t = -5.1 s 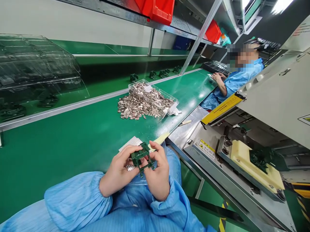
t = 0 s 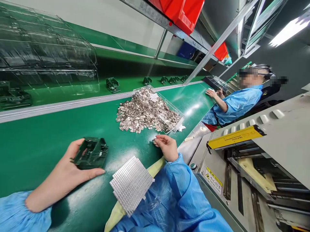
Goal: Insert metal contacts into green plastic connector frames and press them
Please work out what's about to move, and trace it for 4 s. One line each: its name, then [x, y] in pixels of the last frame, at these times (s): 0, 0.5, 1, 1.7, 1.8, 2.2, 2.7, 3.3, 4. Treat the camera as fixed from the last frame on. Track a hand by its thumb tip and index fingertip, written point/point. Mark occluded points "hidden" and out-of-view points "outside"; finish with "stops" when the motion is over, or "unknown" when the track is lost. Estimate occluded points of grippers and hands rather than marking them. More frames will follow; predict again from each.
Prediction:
green plastic connector frame: [91, 153] [124, 163] [125, 168] [126, 173] [127, 175] [131, 183] [145, 172] [147, 166] [147, 167]
left hand: [103, 164]/[91, 142] [133, 174]/[126, 148] [128, 176]/[122, 157] [124, 173]/[123, 164] [125, 174]/[124, 165] [131, 183]/[129, 173] [152, 181]/[141, 166] [151, 172]/[143, 158] [152, 173]/[144, 159]
right hand: [155, 139]/[155, 138] [156, 154]/[153, 157] [142, 173]/[140, 175] [131, 175]/[132, 176] [131, 175]/[135, 174] [134, 185]/[141, 188] [166, 189]/[157, 189] [153, 180]/[151, 179] [142, 200]/[137, 212]

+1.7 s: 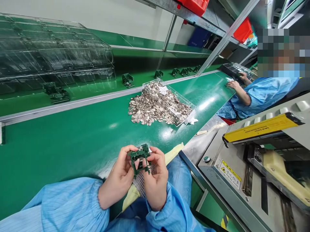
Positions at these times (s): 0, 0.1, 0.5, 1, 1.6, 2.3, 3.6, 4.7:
green plastic connector frame: [140, 159] [140, 160] [144, 167] [157, 158] [158, 155] [159, 155] [86, 134] [100, 131]
left hand: [138, 158]/[137, 151] [139, 159]/[138, 152] [145, 167]/[143, 158] [164, 167]/[153, 153] [163, 159]/[154, 148] [164, 160]/[155, 148] [94, 139]/[84, 136] [110, 137]/[97, 138]
right hand: [144, 161]/[146, 161] [145, 161]/[148, 160] [148, 169]/[153, 172] [178, 177]/[170, 177] [165, 169]/[163, 169] [155, 185]/[151, 195] [111, 147]/[108, 146] [102, 162]/[108, 151]

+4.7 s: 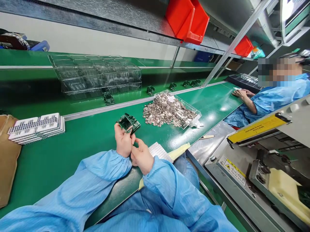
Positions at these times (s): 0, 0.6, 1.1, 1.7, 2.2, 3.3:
green plastic connector frame: [128, 124] [149, 135] [160, 144] [158, 154] [158, 156] outside
left hand: [134, 128]/[126, 129] [145, 143]/[136, 139] [155, 151]/[147, 146] [155, 158]/[155, 148] [156, 161]/[155, 150] outside/[307, 189]
right hand: [129, 145]/[130, 141] [173, 169]/[172, 175] unknown

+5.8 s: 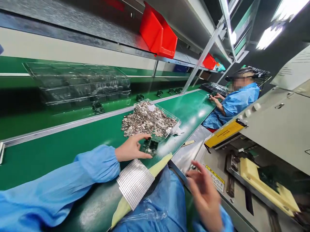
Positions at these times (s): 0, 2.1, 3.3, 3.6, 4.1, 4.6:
green plastic connector frame: [151, 146] [126, 101] stops
green plastic connector frame: [98, 108] hidden [116, 171] [116, 172] [113, 176] [45, 173]
right hand: [174, 172]/[182, 153] [136, 125]/[139, 128] [127, 179]/[128, 180] [126, 176]/[127, 180] [119, 180]/[129, 182] [100, 163]/[99, 160]

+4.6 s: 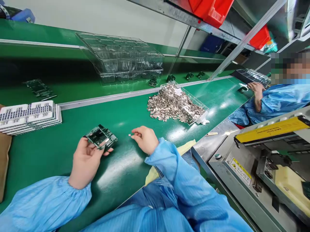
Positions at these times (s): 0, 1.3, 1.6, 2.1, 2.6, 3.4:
green plastic connector frame: [101, 138] [138, 147] [157, 149] [160, 152] [169, 158] [238, 202]
left hand: [110, 144]/[101, 140] [139, 150]/[134, 139] [154, 152]/[153, 142] [156, 155]/[157, 144] [166, 161]/[166, 149] [229, 199]/[231, 179]
right hand: [133, 137]/[131, 135] [156, 151]/[156, 149] [164, 154]/[161, 152] [162, 153]/[161, 154] [173, 158]/[177, 161] outside/[263, 201]

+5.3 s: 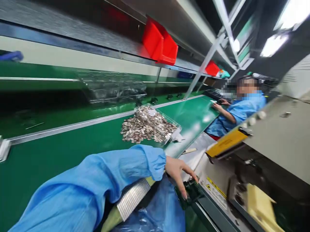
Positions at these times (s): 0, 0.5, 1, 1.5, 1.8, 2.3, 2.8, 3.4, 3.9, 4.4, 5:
green plastic connector frame: hidden [102, 108] [113, 108] stops
green plastic connector frame: [27, 121] [27, 121] [27, 121] [27, 113] [87, 138] [94, 147] [131, 173] [129, 182] [126, 185] [122, 163] [108, 143]
silver gridded sheet: [133, 198] [133, 198] [133, 198] [133, 198] [133, 198] [133, 198] [133, 198] [133, 198] [133, 198] [133, 198] [123, 187]
small metal contact: hidden hidden hidden [141, 136] [148, 136] [151, 152] hidden hidden hidden hidden hidden

